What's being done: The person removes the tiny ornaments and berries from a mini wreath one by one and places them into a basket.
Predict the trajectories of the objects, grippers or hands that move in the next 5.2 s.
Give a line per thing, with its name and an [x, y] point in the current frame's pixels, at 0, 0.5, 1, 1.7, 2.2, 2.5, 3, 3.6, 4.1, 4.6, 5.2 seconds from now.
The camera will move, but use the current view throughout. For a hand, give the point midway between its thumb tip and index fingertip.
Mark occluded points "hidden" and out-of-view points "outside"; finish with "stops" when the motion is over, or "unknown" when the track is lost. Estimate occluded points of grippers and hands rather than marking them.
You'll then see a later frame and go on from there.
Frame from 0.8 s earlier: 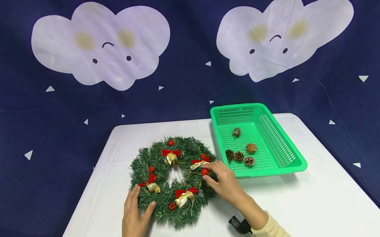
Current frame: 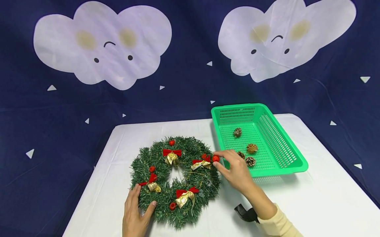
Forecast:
small red berry ornament: [216, 159] [228, 150] [236, 147] [243, 144] [248, 145] [249, 146] [246, 153] stops
right hand: [214, 159] [226, 150] [235, 147] [242, 145] [246, 146] [248, 147] [249, 146] [240, 142] [226, 142] [215, 143] [204, 145]

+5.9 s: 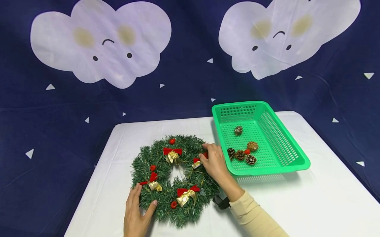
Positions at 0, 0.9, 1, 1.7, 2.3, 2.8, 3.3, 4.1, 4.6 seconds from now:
small red berry ornament: [205, 155] [206, 155] [206, 155] [205, 153] [200, 149] [201, 144] [210, 140] [231, 140] [240, 142]
right hand: [201, 149] [205, 153] [205, 153] [203, 152] [198, 149] [200, 144] [209, 139] [230, 138] [238, 140]

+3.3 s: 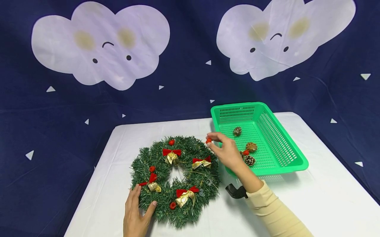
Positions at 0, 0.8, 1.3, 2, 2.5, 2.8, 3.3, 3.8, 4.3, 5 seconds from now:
small red berry ornament: [209, 141] [230, 141] [239, 142] [247, 145] [244, 149] stops
right hand: [208, 140] [229, 138] [237, 141] [245, 146] [247, 144] [244, 143] [224, 151] [205, 165] [186, 187] [173, 203]

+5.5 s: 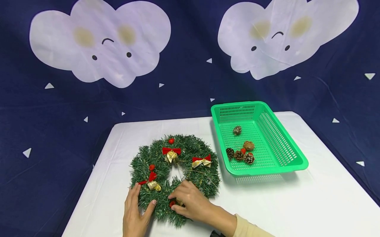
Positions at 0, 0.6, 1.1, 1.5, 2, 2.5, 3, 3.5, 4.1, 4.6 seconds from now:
small red berry ornament: [172, 205] [172, 205] [172, 205] [172, 205] [172, 202] [179, 186] [192, 171] [203, 161] [219, 152] [229, 146]
right hand: [170, 204] [170, 206] [170, 206] [169, 206] [169, 203] [177, 186] [191, 171] [202, 162] [218, 151] [230, 146]

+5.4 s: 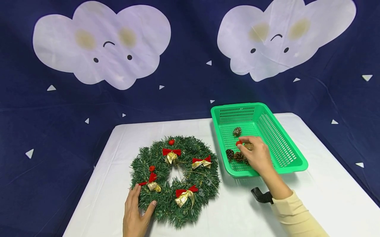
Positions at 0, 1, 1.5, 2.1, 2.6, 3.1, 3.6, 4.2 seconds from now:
small red berry ornament: [239, 144] [246, 143] [247, 145] [250, 156] stops
right hand: [240, 142] [247, 141] [249, 143] [250, 146] [249, 143] [240, 141] [226, 142] [209, 147]

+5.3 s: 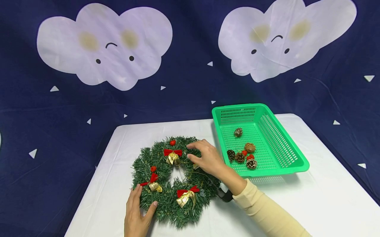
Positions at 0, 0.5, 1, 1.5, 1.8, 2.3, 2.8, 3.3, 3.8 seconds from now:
right hand: [187, 152] [178, 154] [168, 159] [161, 162] [157, 163] [153, 164] [152, 166] [151, 168] [152, 170]

